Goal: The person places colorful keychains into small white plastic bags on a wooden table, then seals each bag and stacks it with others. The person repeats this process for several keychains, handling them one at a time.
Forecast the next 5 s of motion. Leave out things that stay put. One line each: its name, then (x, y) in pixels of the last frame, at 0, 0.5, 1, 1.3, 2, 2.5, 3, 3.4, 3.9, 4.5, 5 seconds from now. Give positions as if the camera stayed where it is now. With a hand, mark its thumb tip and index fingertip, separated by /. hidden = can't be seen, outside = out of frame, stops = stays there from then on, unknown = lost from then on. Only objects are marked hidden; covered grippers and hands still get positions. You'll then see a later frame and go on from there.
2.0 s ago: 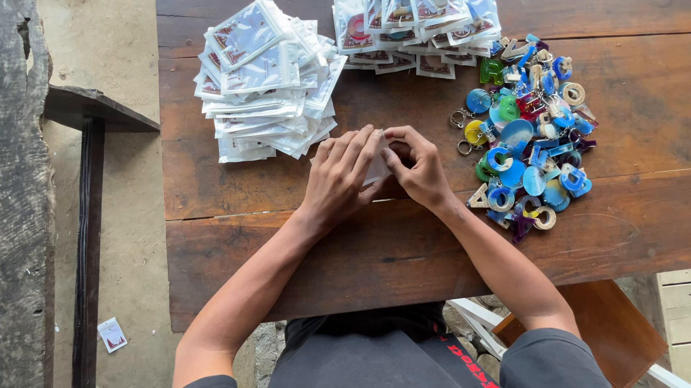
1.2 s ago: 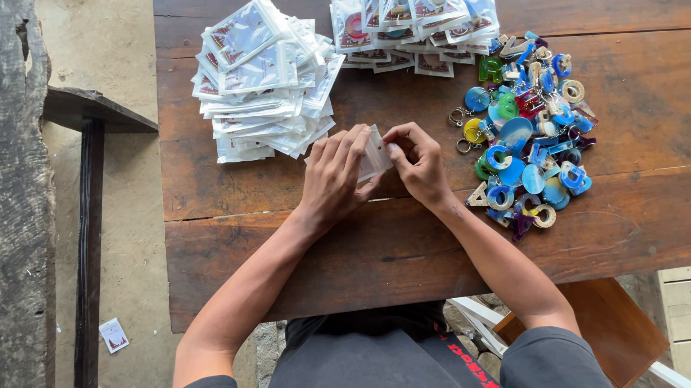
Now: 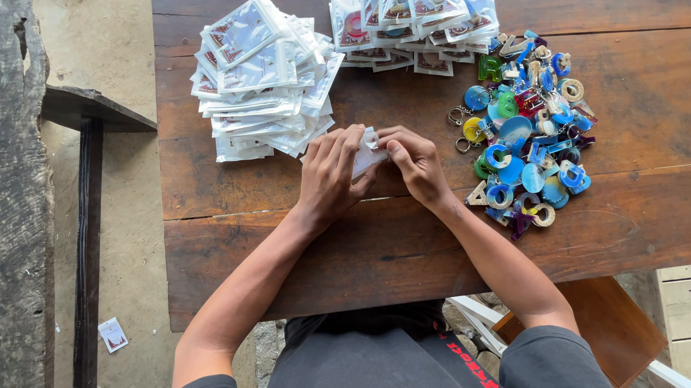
round blue keychain: (477, 98) (477, 98) (477, 98) (477, 98) (477, 98) (477, 98) (477, 98) (474, 93) (473, 94) (433, 126) (384, 152)
loose metal key ring: (456, 115) (456, 115) (456, 115) (456, 115) (448, 111) (419, 118) (480, 89) stops
right hand: (389, 137)/(375, 148) (400, 140)/(378, 157) (390, 145)/(374, 163) (432, 119)/(399, 126) (450, 110)/(453, 109) (435, 110)/(429, 107) (453, 116)/(454, 111) (448, 117)/(455, 117) (452, 118)/(459, 115) (444, 128)/(449, 127) (412, 141)/(410, 144)

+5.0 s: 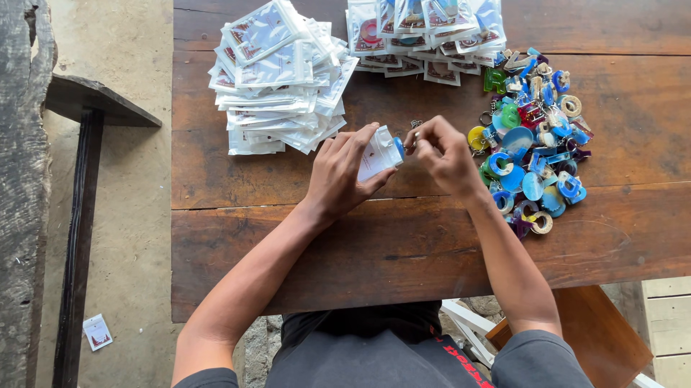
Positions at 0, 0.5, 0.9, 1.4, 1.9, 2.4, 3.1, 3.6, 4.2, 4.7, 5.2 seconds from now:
small white plastic zip bag: (378, 154) (378, 154) (369, 149) (358, 141) (371, 137) (389, 121) (387, 126) (389, 128) (382, 127) stops
round blue keychain: (398, 148) hidden hidden hidden (389, 106) (394, 87) (405, 95) (400, 100) (408, 107) (401, 116) (387, 129)
left hand: (392, 168)/(377, 122) (392, 167)/(377, 121) (392, 166)/(361, 114) (388, 153)/(348, 108) (394, 150)/(365, 104) (406, 139)/(390, 93) (405, 140)/(386, 93) (400, 140)/(389, 101) (389, 138)/(383, 105) stops
right hand: (420, 142)/(419, 146) (427, 130)/(424, 122) (435, 127)/(432, 107) (383, 150)/(382, 143) (391, 107)/(390, 93) (392, 91)/(391, 83) (410, 87)/(411, 73) (391, 99)/(403, 102) (411, 102)/(417, 96) (399, 111)/(406, 105) (384, 122)/(393, 101)

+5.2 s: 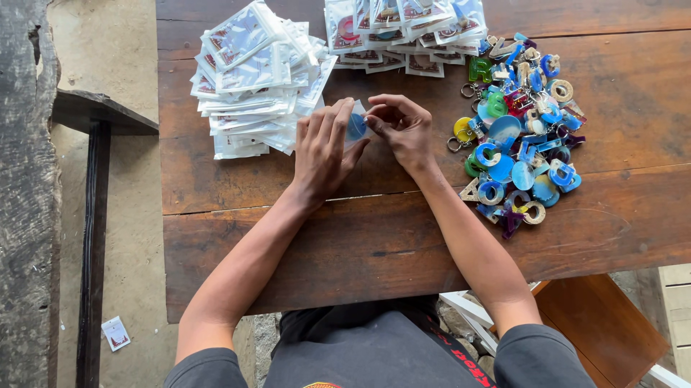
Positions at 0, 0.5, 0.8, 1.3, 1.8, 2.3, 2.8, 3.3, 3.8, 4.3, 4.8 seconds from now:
left hand: (369, 137)/(352, 99) (373, 139)/(354, 99) (374, 138)/(353, 100) (373, 137)/(340, 95) (367, 131)/(338, 95) (371, 135)/(349, 97) (368, 134)/(348, 97) (368, 137)/(352, 100) (372, 140)/(358, 102) stops
right hand: (361, 119)/(368, 98) (361, 116)/(367, 92) (378, 104)/(382, 92) (372, 127)/(361, 106) (371, 112)/(367, 108) (376, 109)/(373, 101) (373, 110)/(375, 104) (366, 114)/(369, 107) (368, 111)/(370, 109) (362, 115)/(365, 115) (363, 116)/(366, 119)

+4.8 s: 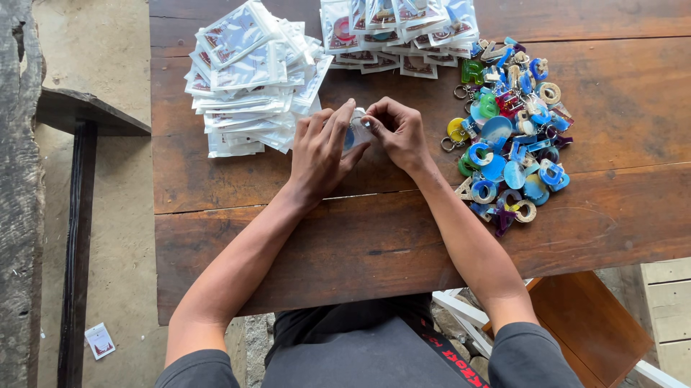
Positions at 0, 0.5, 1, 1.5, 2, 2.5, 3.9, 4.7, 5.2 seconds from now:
small white plastic zip bag: (357, 130) (355, 130) (356, 128) (357, 128) (356, 130) (354, 138) (366, 119) stops
round blue keychain: (349, 137) (347, 136) (348, 138) (347, 140) (346, 142) (344, 151) (353, 130) (352, 130) (347, 130)
right hand: (359, 116)/(362, 119) (361, 115)/(366, 118) (362, 119)/(366, 123) (362, 119)/(364, 123) (372, 109)/(354, 133) (362, 135)/(344, 145) (366, 126)/(364, 121) (366, 129)/(365, 118) (364, 132)/(365, 127)

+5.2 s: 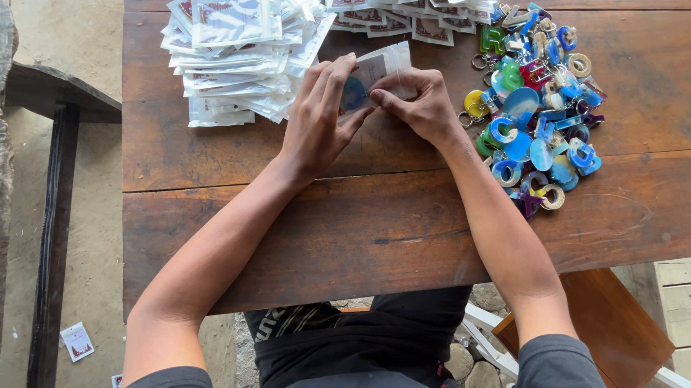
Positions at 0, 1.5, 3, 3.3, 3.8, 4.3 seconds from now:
small white plastic zip bag: (374, 78) (373, 78) (383, 68) (387, 95) (384, 108) (381, 111)
round blue keychain: (352, 93) (353, 93) (371, 93) (384, 116) (386, 127) (378, 131)
left hand: (374, 105)/(354, 58) (379, 105)/(355, 60) (378, 109)/(359, 63) (374, 104)/(361, 64) (368, 101)/(366, 77) (365, 98)/(366, 80)
right hand: (371, 96)/(372, 91) (376, 90)/(374, 90) (391, 68)/(408, 39) (390, 68)/(390, 70) (386, 78)/(386, 82) (387, 82)/(391, 86)

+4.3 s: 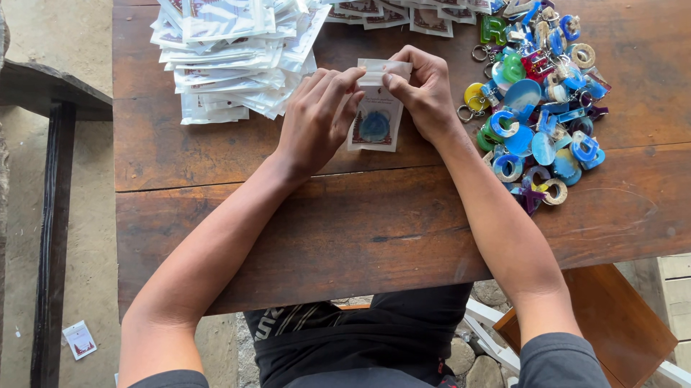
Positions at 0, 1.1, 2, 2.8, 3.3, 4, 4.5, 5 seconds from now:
small white plastic zip bag: (378, 106) (362, 76) (366, 70) (373, 58) (399, 29) outside outside outside
round blue keychain: (375, 126) (363, 100) (369, 94) (372, 81) (395, 54) outside outside hidden
left hand: (361, 92)/(362, 73) (334, 68)/(330, 64) (264, 32)/outside outside outside/(181, 1) outside outside (209, 15)/outside
right hand: (383, 76)/(389, 79) (375, 73)/(377, 80) (380, 67)/(387, 81) (390, 54)/(386, 64) (403, 49)/(409, 25) outside outside outside

